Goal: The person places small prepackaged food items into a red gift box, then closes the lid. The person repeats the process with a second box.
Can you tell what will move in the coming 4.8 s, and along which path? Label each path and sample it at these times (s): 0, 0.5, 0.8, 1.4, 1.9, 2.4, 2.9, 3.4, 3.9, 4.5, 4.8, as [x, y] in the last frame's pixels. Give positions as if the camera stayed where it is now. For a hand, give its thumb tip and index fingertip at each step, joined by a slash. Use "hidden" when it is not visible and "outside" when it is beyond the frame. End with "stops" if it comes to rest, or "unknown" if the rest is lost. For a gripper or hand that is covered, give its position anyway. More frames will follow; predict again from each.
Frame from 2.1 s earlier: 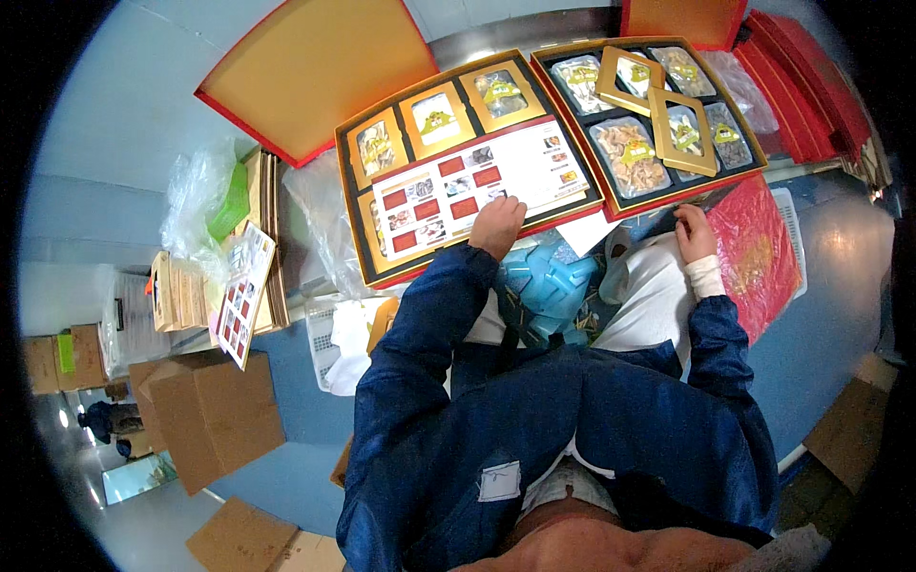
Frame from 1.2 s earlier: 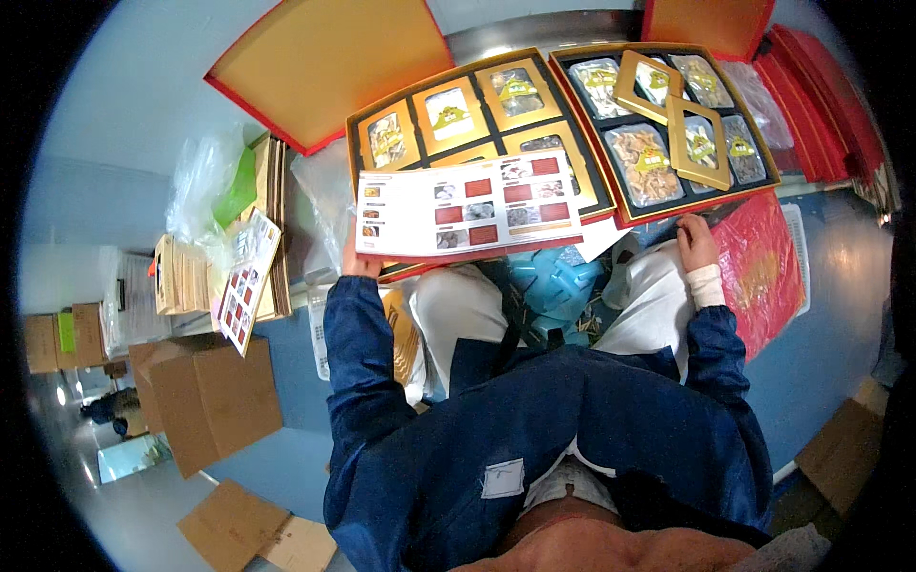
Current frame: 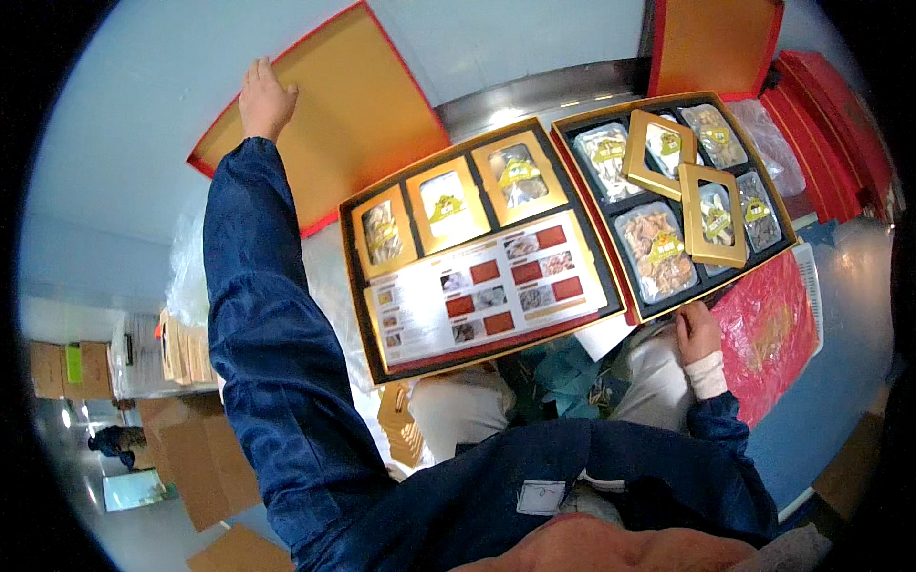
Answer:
red lid with gold emblem: [332, 122] [347, 141] [395, 258] [485, 275] [473, 266] [457, 272] [467, 280] [462, 284] [386, 334] [444, 9] [449, 18]
gift box base with gold-framed food packs: [472, 246] [472, 246] [472, 246] [472, 246] [472, 246] [472, 246] [463, 271] [452, 300] [440, 334] [497, 156] [496, 158]
left hand: [290, 80]/[267, 56] [283, 103]/[280, 85] [439, 286]/[444, 269] [432, 337]/[405, 320] [367, 350]/[370, 344] [316, 355]/[318, 345] [372, 374]/[368, 360] [361, 357]/[372, 351] [279, 388]/[310, 354] [524, 497]/[408, 387] [525, 501]/[395, 397]
right hand: [683, 317]/[685, 311] [682, 318]/[683, 313] [677, 316]/[678, 310] [675, 325]/[673, 314] [623, 279]/[631, 271] [647, 241]/[643, 223] [623, 304]/[630, 280] [617, 308]/[627, 268] [528, 345]/[502, 304] [673, 273]/[677, 211] [673, 275]/[673, 220]

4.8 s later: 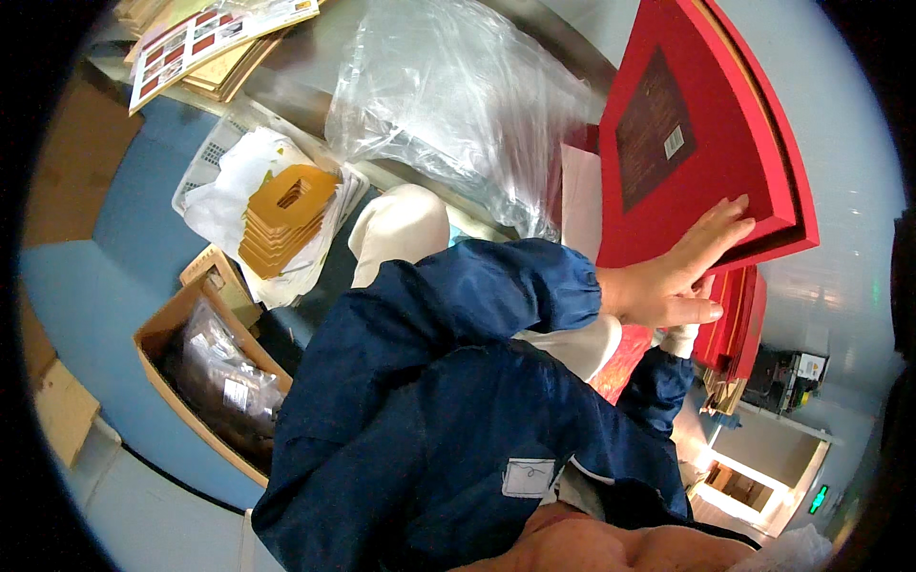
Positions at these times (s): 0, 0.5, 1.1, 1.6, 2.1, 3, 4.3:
red lid with gold emblem: [763, 122] [607, 146] [540, 137] [532, 126] [534, 125] [469, 113] [503, 116]
gift box base with gold-framed food packs: [676, 143] [506, 204] hidden hidden hidden hidden hidden
left hand: [715, 321]/[747, 217] [375, 150]/[393, 111] [341, 124]/[339, 119] [328, 116]/[329, 112] [334, 115]/[338, 116] outside/[373, 14] outside/[415, 5]
right hand: [676, 278]/[700, 255] [551, 240]/[577, 197] [589, 236]/[582, 235] [581, 231]/[575, 231] [595, 159]/[613, 143] [577, 75]/[575, 77] [617, 101]/[606, 95]

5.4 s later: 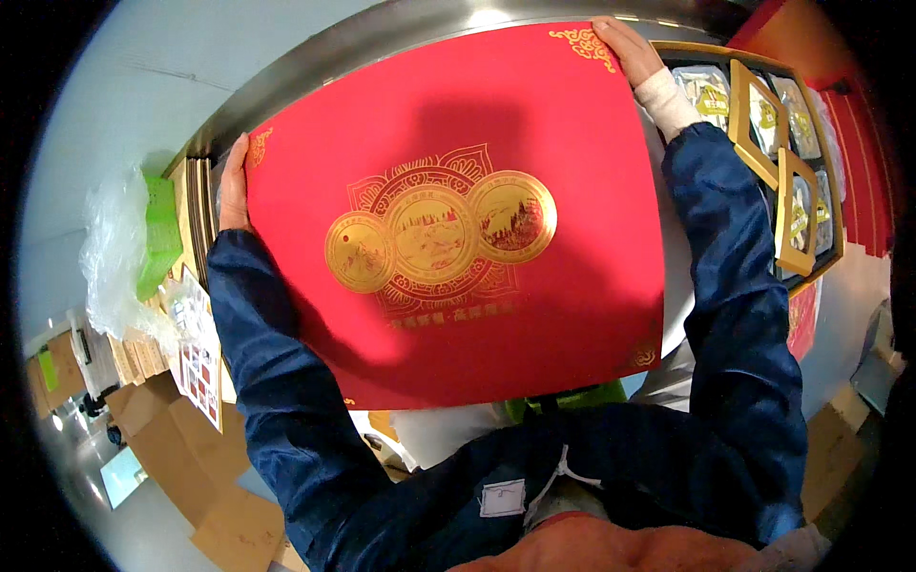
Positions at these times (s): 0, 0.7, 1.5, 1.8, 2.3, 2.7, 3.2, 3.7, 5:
red lid with gold emblem: [447, 229] [454, 235] [541, 319] [558, 309] [872, 270] stops
gift box base with six clear food tubs: [761, 157] [761, 157] [761, 157] [761, 157] [748, 162] [721, 150] [754, 176] [755, 185] [774, 155]
gold cardboard window frame: [797, 212] [797, 212] [797, 212] [797, 212] [797, 212] [797, 212] [797, 212] [797, 212] [873, 222]
left hand: [248, 136]/[275, 131] [272, 166]/[255, 154] [407, 284]/[384, 239] [410, 275]/[380, 228] [689, 304]/[653, 264] [693, 296]/[655, 248] [695, 316]/[675, 260] [701, 374]/[678, 329] [863, 271]/[857, 245]
right hand: [597, 25]/[584, 24] [578, 47]/[579, 24] [581, 292]/[590, 225] [579, 276]/[587, 216] [810, 217]/[824, 220] [796, 207]/[793, 204] [820, 247]/[815, 240] [802, 231]/[795, 213] [875, 277]/[878, 241]

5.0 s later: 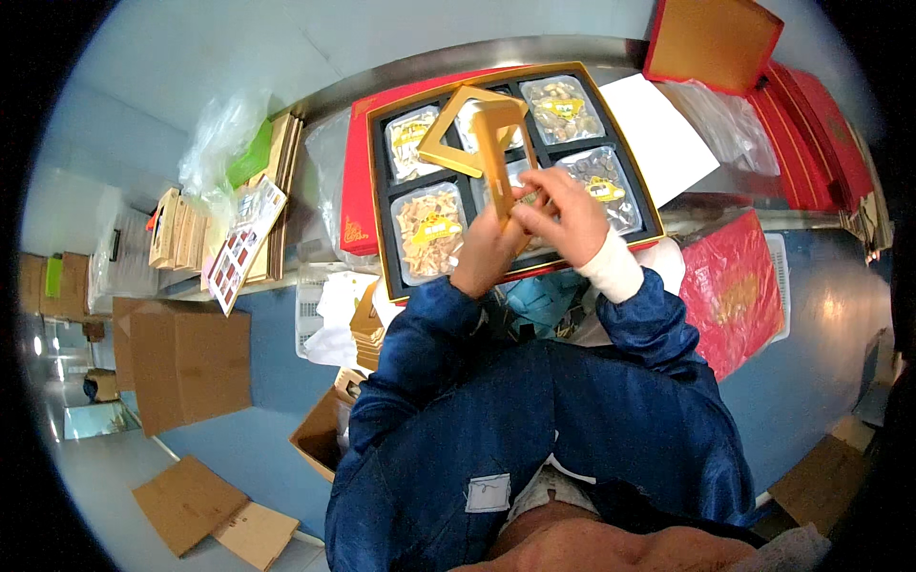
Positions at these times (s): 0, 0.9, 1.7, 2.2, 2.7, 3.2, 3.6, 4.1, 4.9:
gold cardboard window frame: [504, 157] [517, 176] [399, 194] [401, 234] [401, 241] [435, 311] [408, 224] [417, 221] [415, 219]
gold cardboard window frame: hidden [535, 179] [553, 105] stops
left hand: [524, 213]/[524, 194] [540, 235]/[544, 212] [391, 243]/[379, 225] [396, 275]/[381, 277] [388, 277]/[374, 266] [407, 305]/[388, 288] [388, 272]/[378, 268] [403, 282]/[386, 265] [400, 283]/[402, 256]
right hand: [525, 209]/[534, 173] [553, 202]/[546, 175] [446, 212]/[464, 191] [442, 250]/[463, 234] [447, 253]/[458, 235] [478, 302]/[457, 269] [455, 239]/[465, 228] [457, 244]/[455, 204] [457, 260]/[440, 248]

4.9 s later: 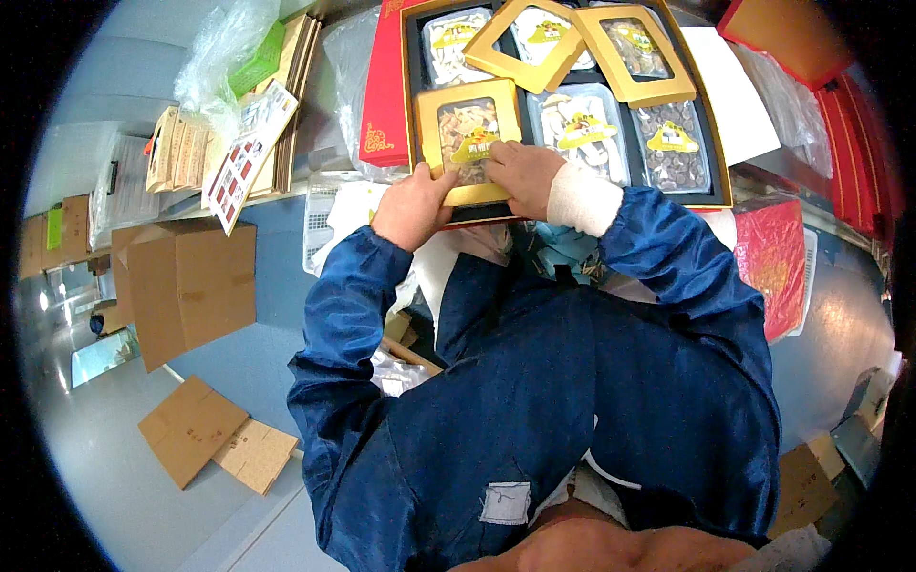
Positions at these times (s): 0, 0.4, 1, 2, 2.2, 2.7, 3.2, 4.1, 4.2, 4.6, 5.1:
gold cardboard window frame: [469, 139] [479, 140] [467, 124] [477, 124] [480, 131] [472, 144] [447, 154] [359, 136] [398, 136] [455, 134] [454, 132]
left hand: [443, 208]/[448, 179] [442, 204]/[441, 171] [440, 129]/[421, 103] [425, 112]/[425, 114] [423, 107]/[424, 106] [423, 139]/[415, 129] [444, 159]/[426, 151] [463, 194]/[460, 160] [456, 212]/[458, 180] [454, 208]/[459, 169] [458, 210]/[453, 193]
right hand: [511, 190]/[494, 175] [494, 126]/[479, 106] [483, 103]/[475, 88] [499, 92]/[501, 91] [502, 90]/[502, 88] [498, 97]/[495, 89] [432, 118]/[422, 113] [502, 147]/[488, 131] [540, 182]/[522, 162] [525, 201]/[504, 172] [524, 202]/[506, 190]

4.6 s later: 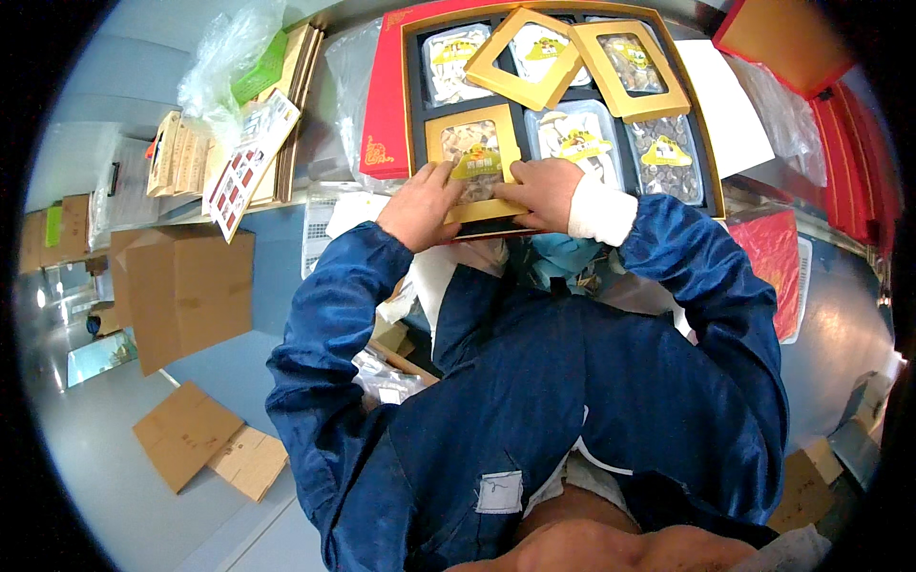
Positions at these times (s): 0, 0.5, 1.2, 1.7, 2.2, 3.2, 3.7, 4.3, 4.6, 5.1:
gold cardboard window frame: [474, 162] [471, 158] [499, 168] [523, 200] stops
gold cardboard window frame: [527, 57] [527, 57] [527, 57] [519, 52] [497, 100] [508, 99] [511, 102] [502, 107] [486, 93] [491, 133]
gold cardboard window frame: hidden hidden hidden hidden hidden hidden hidden hidden [544, 72] [630, 99]
left hand: [455, 222]/[460, 185] [458, 224]/[454, 208] [458, 220]/[457, 217] [457, 142]/[452, 128] [524, 161]/[521, 116] [559, 181]/[558, 125] [556, 184]/[561, 127] [547, 163]/[551, 119] [511, 155]/[513, 117] [522, 185]/[520, 135]
right hand: [522, 217]/[503, 189] [522, 218]/[505, 206] [521, 206]/[514, 201] [532, 106]/[522, 74] [527, 180]/[518, 140] [561, 194]/[548, 153] [570, 193]/[549, 156] [560, 164]/[550, 130] [603, 118]/[591, 80] [580, 188]/[571, 147]

